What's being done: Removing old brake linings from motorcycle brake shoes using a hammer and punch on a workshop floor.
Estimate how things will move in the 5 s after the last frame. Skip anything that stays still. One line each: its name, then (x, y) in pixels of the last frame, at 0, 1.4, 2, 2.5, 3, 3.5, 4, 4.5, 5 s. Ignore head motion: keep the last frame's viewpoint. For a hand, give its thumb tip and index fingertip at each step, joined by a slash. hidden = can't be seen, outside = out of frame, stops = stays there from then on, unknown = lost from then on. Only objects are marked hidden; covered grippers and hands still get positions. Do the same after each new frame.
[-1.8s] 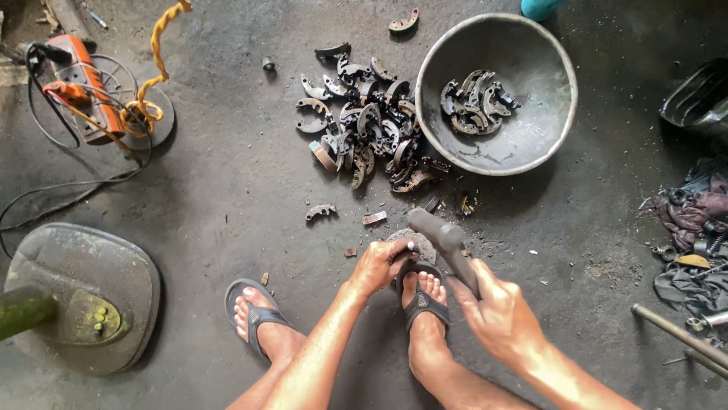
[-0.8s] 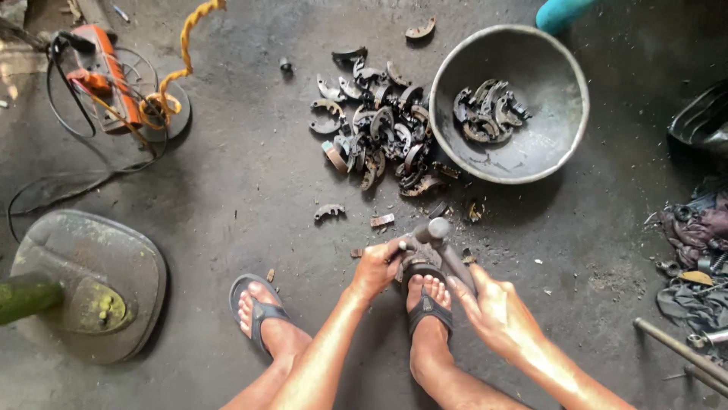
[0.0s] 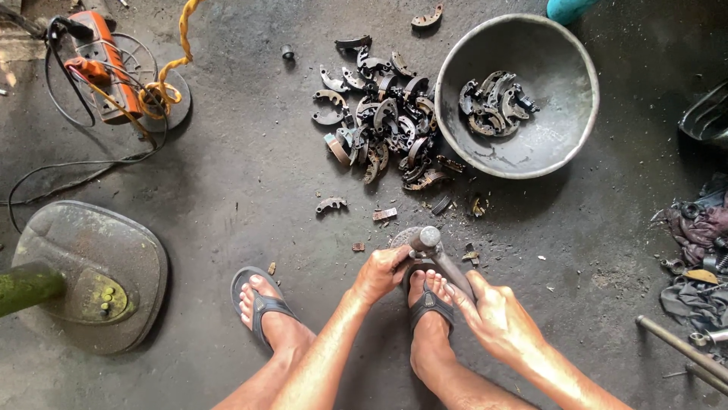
metal hammer: (444, 261) (434, 265) (426, 254) (423, 266) (432, 258) (462, 246) (493, 240) (483, 234) (484, 232)
steel punch rod: (406, 259) (399, 264) (397, 255) (394, 261) (394, 264) (412, 244) (416, 246) (393, 246) (396, 261)
worn curved brake shoe: (419, 263) hidden (413, 261) (413, 262) (414, 263) (422, 260) (423, 249) (408, 251) (410, 259)
left hand: (412, 265)/(411, 254) (409, 265)/(408, 256) (403, 260)/(405, 246) (405, 262)/(407, 253) (404, 265)/(407, 256) (416, 251)/(417, 244) (418, 260)/(421, 239) (410, 254)/(396, 237) (403, 263)/(399, 253)
right hand: (454, 291)/(462, 287) (444, 295)/(457, 281) (435, 286)/(450, 281) (431, 297)/(449, 290) (442, 289)/(456, 289) (466, 277)/(478, 282) (493, 256)/(507, 268) (485, 254)/(502, 261) (486, 254)/(503, 260)

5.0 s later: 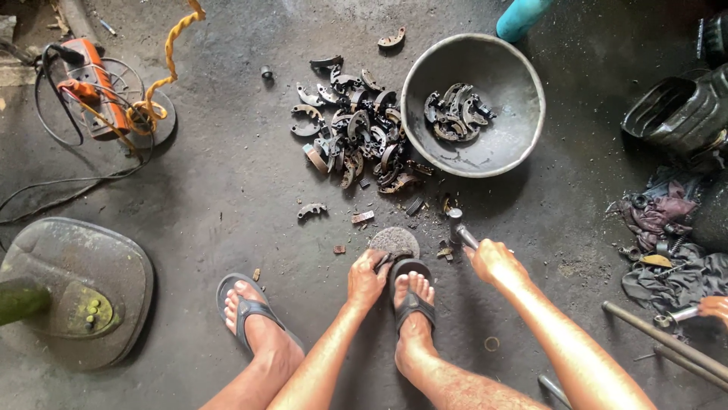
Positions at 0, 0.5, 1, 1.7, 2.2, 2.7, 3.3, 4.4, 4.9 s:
metal hammer: (463, 230) (475, 238) (472, 240) (472, 241) (458, 244) (446, 251) (446, 247) (436, 251) (443, 244)
steel punch rod: (382, 261) (380, 243) (408, 247) (412, 249) (411, 246) (413, 257) (406, 248) (400, 251) (385, 243)
left hand: (389, 263)/(384, 253) (387, 246)/(385, 238) (415, 251)/(418, 240) (416, 255)/(416, 243) (416, 251)/(417, 239) (411, 263)/(424, 251) (409, 255)/(410, 241) (407, 255)/(408, 244) (398, 247)/(392, 239)
right hand: (466, 250)/(483, 256) (475, 255)/(492, 270) (473, 258)/(488, 267) (472, 259)/(488, 268) (456, 264)/(467, 267) (451, 275)/(466, 282) (449, 273)/(460, 275) stops

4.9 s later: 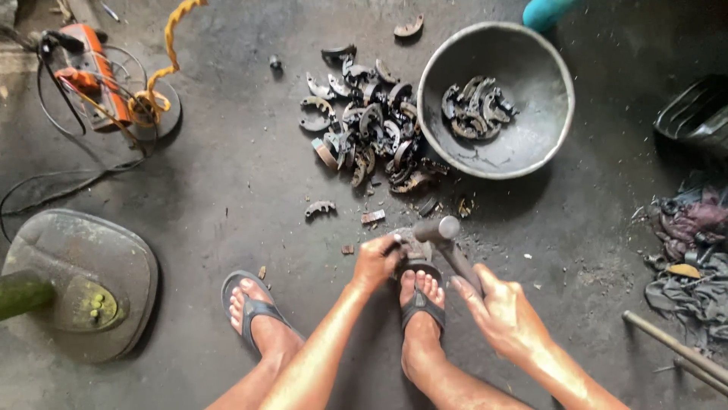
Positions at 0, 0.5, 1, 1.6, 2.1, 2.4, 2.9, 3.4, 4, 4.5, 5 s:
metal hammer: (455, 254) (446, 263) (439, 255) (433, 258) (434, 261) (426, 264) (425, 273) (434, 257) (423, 248) (423, 241) (438, 225)
steel punch rod: (392, 245) (401, 258) (401, 250) (393, 254) (387, 256) (389, 260) (391, 266) (382, 255) (398, 252) (398, 248) (402, 243)
left hand: (406, 249)/(400, 241) (407, 262)/(406, 248) (405, 256)/(406, 243) (401, 258)/(398, 244) (402, 258)/(397, 248) (400, 262)/(396, 251) (400, 266)/(398, 258) (401, 253)/(397, 245) (409, 255)/(410, 244) (410, 250)/(413, 241) (411, 247)/(409, 243)
right hand: (458, 283)/(472, 285) (451, 290)/(460, 286) (442, 282)/(452, 270) (442, 287)/(451, 283) (442, 289)/(453, 285) (433, 289)/(448, 285) (430, 298)/(443, 282) (441, 285)/(453, 281) (435, 275)/(448, 271) (434, 266)/(454, 269) (436, 254)/(448, 252)

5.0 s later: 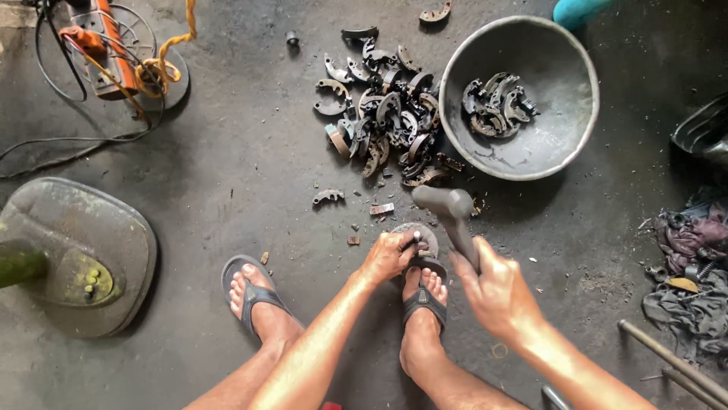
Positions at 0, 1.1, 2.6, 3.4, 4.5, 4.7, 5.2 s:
metal hammer: (458, 228) (467, 242) (474, 237) (496, 230) (455, 238) (443, 240) (435, 250)
steel punch rod: (412, 240) (429, 245) (433, 238) (417, 243) (398, 242) (401, 243) (402, 248)
left hand: (420, 245)/(419, 241) (435, 248)/(435, 245) (437, 244)/(439, 237) (426, 246)/(429, 240) (413, 247)/(414, 239) (412, 248)/(413, 238) (413, 251)/(409, 248)
right hand: (455, 257)/(466, 256) (471, 270)/(486, 280) (476, 263)/(487, 274) (491, 258)/(501, 275) (458, 266)/(469, 264) (450, 268)/(464, 266) (436, 276)/(449, 276)

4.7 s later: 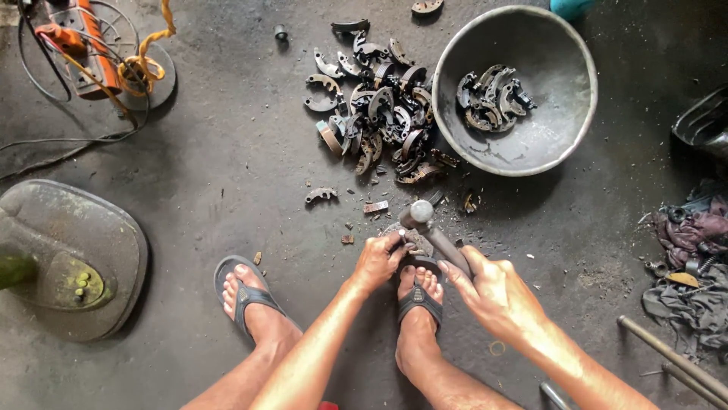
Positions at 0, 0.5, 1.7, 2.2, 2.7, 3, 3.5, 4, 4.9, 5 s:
metal hammer: (438, 238) (430, 248) (486, 214) (485, 211) (489, 214) (491, 215) (491, 217) (490, 217) (490, 223) (489, 224)
steel punch rod: (397, 240) (399, 245) (390, 254) (458, 164) (383, 197) (322, 195) (335, 217) stops
worn curved brake shoe: (414, 253) hidden (405, 259) (475, 166) (504, 133) stops
left hand: (408, 246)/(409, 236) (410, 249)/(406, 246) (407, 264)/(400, 252) (488, 172)/(470, 160) (400, 194)/(392, 190) (332, 193)/(325, 189) (312, 128)/(307, 114) (309, 102)/(338, 72) (333, 83)/(343, 66) (329, 95)/(334, 89)
right hand: (445, 266)/(460, 264) (432, 275)/(445, 274) (493, 236)/(504, 237) (492, 236)/(503, 233) (495, 238)/(507, 238) (497, 239)/(508, 238) (497, 240)/(508, 239) (495, 241)/(507, 243) (496, 248)/(507, 252) (495, 249)/(507, 256)

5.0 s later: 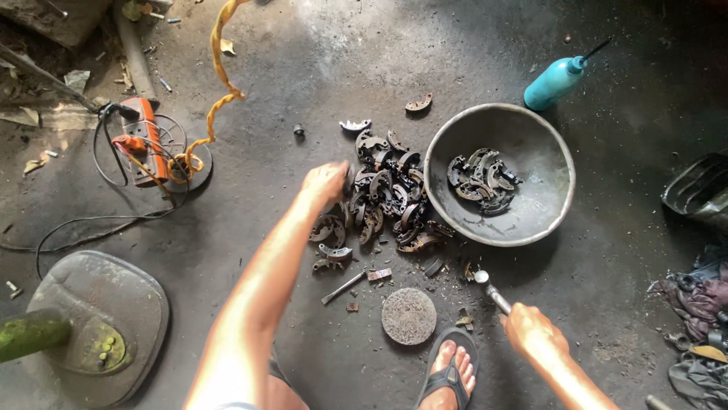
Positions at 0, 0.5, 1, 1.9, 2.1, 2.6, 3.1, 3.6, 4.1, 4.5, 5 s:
metal hammer: (493, 292) (492, 286) (491, 283) (483, 292) (495, 304) (447, 330) (435, 322) (429, 315) (444, 320) (450, 324) (442, 325)
dark curved brake shoe: (355, 125) (356, 117) (380, 241) (407, 318) stops
left hand: (337, 176)/(342, 171) (347, 134)/(356, 117) (384, 252)/(375, 228) (402, 317)/(397, 321) (404, 324)/(394, 314) (406, 315)/(402, 302) (405, 317)/(400, 309) (404, 316)/(397, 310) (402, 316)/(395, 312) stops
right hand: (501, 317)/(515, 325) (499, 311)/(515, 321) (497, 307)/(508, 309) (489, 317)/(500, 322) (492, 321)/(507, 333) (445, 353)/(456, 348) (439, 348)/(451, 342) (435, 341)/(450, 338) (444, 347)/(455, 336) (450, 350)/(459, 340) (446, 354)/(457, 346)

